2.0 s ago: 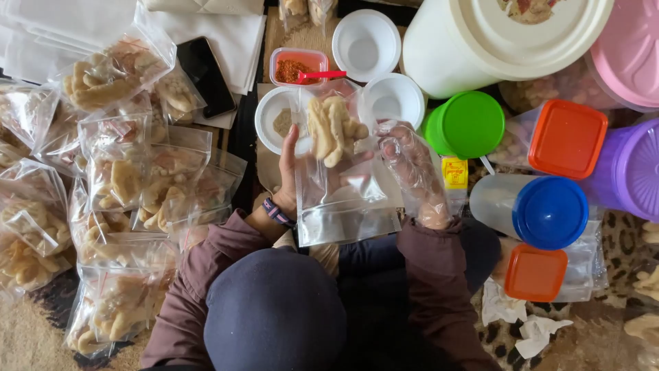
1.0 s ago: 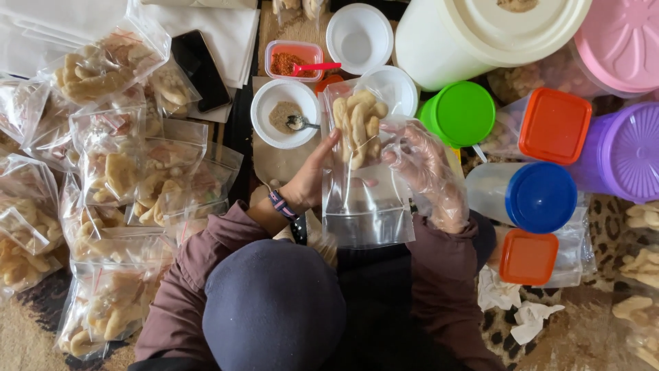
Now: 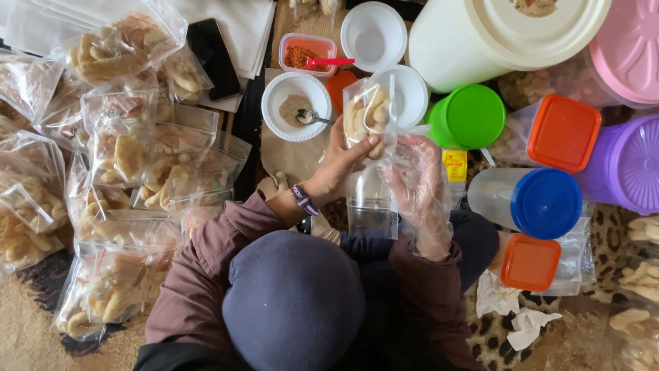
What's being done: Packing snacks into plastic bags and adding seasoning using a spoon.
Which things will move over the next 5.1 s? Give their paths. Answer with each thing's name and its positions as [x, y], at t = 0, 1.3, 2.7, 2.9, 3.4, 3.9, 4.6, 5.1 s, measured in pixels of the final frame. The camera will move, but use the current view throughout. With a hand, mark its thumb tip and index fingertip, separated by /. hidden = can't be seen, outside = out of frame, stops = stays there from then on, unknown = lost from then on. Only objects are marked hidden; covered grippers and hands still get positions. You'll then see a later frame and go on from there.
clear pouch of pale crackers: [371, 144] [274, 121] [325, 94] [322, 94] [311, 87] [324, 103] [330, 106] [340, 92]
small bag of orange snacks: hidden [334, 150] [407, 154] [393, 143] [365, 129] [322, 108] [327, 109] [350, 84]
left hand: [386, 129]/[347, 107] [258, 98]/[272, 98] [305, 73]/[306, 58] [303, 72]/[313, 64] [289, 73]/[301, 61] [305, 74]/[291, 63] [281, 86]/[312, 65] [325, 94]/[323, 69]
right hand: [383, 166]/[407, 136] [350, 162]/[372, 147] [443, 172]/[449, 177] [414, 171]/[425, 175] [382, 156]/[380, 148] [362, 153]/[342, 134] [348, 125]/[332, 107] [348, 111]/[338, 82]

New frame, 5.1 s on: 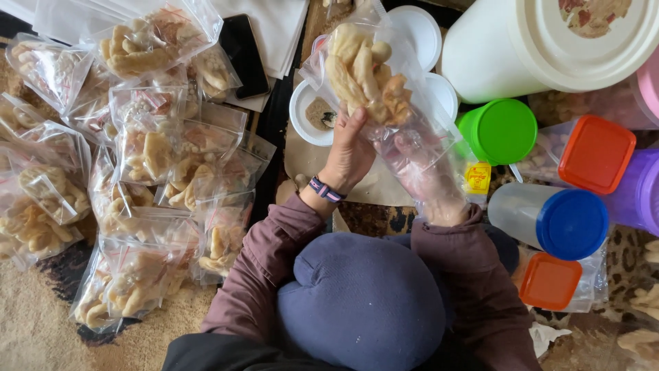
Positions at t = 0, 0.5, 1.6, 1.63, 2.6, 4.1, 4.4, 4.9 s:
clear pouch of pale crackers: [383, 108] [376, 106] [363, 122] [364, 122] [334, 106] [314, 98] [333, 102] [343, 103]
small bag of orange snacks: [394, 100] [376, 96] hidden hidden hidden hidden hidden hidden
small bag of white snack balls: [385, 139] [385, 139] [385, 139] [385, 139] [385, 139] [412, 161] [435, 165] [407, 154]
left hand: [364, 107]/[361, 79] [378, 118]/[368, 90] [328, 124]/[370, 88] [329, 129]/[375, 85] [321, 111]/[353, 85] [300, 102]/[331, 77] [321, 102]/[356, 84] [339, 103]/[371, 87]
right hand: [397, 132]/[389, 102] [401, 140]/[381, 113] [383, 150]/[377, 127] [383, 151]/[375, 128] [398, 167]/[405, 152] [423, 170]/[418, 153] [433, 176]/[429, 159] [398, 166]/[410, 144]

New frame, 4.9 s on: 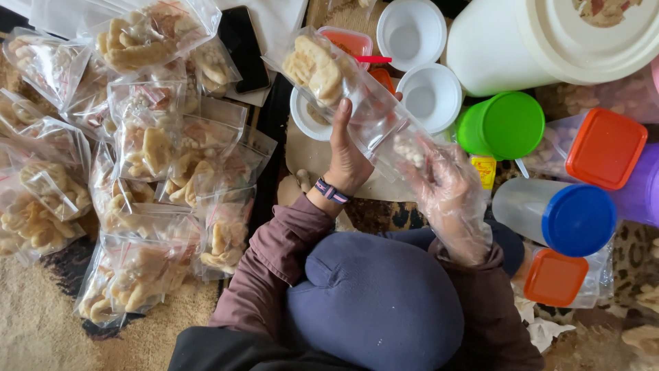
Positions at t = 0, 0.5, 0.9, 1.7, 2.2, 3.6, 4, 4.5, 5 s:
clear pouch of pale crackers: [345, 98] [353, 97] [364, 106] [379, 115] [375, 127] [364, 121] [370, 125] [371, 129] [358, 114]
small bag of white snack balls: [410, 150] [397, 123] [379, 110] hidden hidden hidden hidden hidden hidden
left hand: [340, 98]/[373, 80] [364, 108]/[370, 82] [373, 119]/[377, 91] [372, 132]/[418, 114] [371, 133]/[413, 127] [358, 112]/[364, 106] [374, 120]/[386, 108] [364, 121]/[395, 111] [345, 110]/[392, 101]
right hand: [401, 163]/[413, 140] [406, 148]/[414, 146] [370, 140]/[373, 130] [376, 179]/[378, 163] [386, 206]/[387, 181] [392, 178]/[394, 144] [379, 183]/[386, 148] [356, 166]/[363, 127] [380, 227]/[377, 172]

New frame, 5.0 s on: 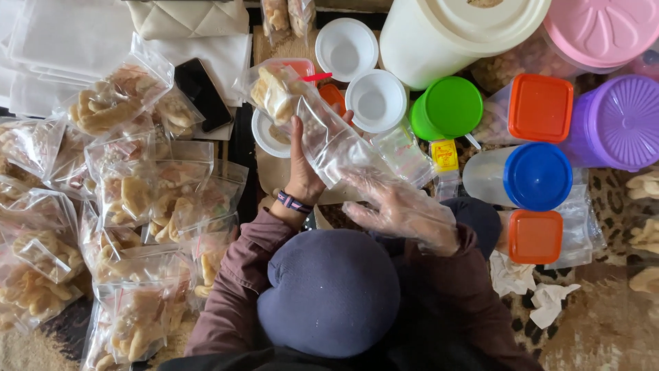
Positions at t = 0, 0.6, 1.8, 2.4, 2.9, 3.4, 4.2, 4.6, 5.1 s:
clear pouch of pale crackers: [307, 122] [393, 198] [345, 200] stops
small clear seasoning sachet: hidden hidden [368, 140] [389, 151] [372, 157] [325, 135] [327, 142] [330, 144] [334, 145]
left hand: [291, 118]/[336, 105] [338, 199]/[337, 194] [313, 176]/[311, 166] [377, 182]/[377, 171] [362, 165]/[362, 164] [339, 155]/[337, 151] [344, 166]/[335, 164] [340, 168]/[333, 165] [343, 168]/[338, 168]
right hand: [340, 210]/[326, 162] [405, 228]/[393, 213] [349, 156]/[343, 130] [379, 153]/[378, 147] [390, 167]/[392, 154] [339, 150]/[342, 139] [343, 155]/[344, 154] [341, 151]/[340, 154] [345, 155]/[343, 159]

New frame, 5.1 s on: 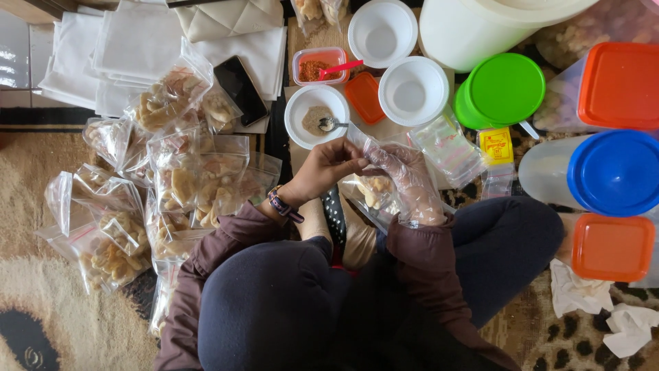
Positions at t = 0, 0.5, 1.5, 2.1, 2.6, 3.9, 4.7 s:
small clear seasoning sachet: [357, 139] [355, 139] [358, 144] [356, 132] [347, 125] [323, 114] [290, 130]
left hand: [368, 163]/[363, 163] [364, 163]/[360, 161] [363, 159]/[358, 161] [359, 159]/[356, 159] [352, 144]/[345, 150] [329, 133]/[320, 141] [308, 151]/[298, 128]
right hand: [368, 150]/[366, 154] [360, 156]/[366, 153] [360, 155]/[364, 154] [359, 152]/[364, 151] [354, 136]/[357, 134] [325, 130]/[323, 124] [284, 131]/[288, 113]

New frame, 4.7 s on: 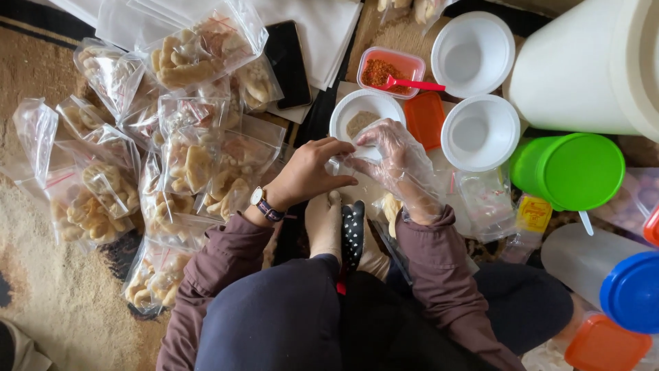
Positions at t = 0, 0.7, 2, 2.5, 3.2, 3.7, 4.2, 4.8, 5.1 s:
small clear seasoning sachet: [348, 158] [374, 172] [332, 159] [327, 162] [328, 162] [333, 146] [339, 150] [347, 160] [339, 161]
metal spoon: [379, 143] [379, 143] [379, 138] [371, 127] [373, 125] [371, 122] [390, 137] [377, 148] [377, 143]
left hand: [359, 184]/[354, 152] [375, 188]/[374, 174] [345, 163]/[342, 145] [341, 165]/[332, 148] [343, 164]/[334, 148] [345, 152]/[335, 137] [354, 157]/[344, 138] [363, 166]/[353, 148] [357, 167]/[346, 149]
right hand: [345, 162]/[357, 144] [384, 178]/[390, 174] [394, 150]/[398, 141] [383, 121]/[382, 123] [385, 133]/[385, 132] [382, 132]/[381, 127] [408, 147]/[406, 139] [398, 152]/[397, 150] [398, 146]/[398, 146]

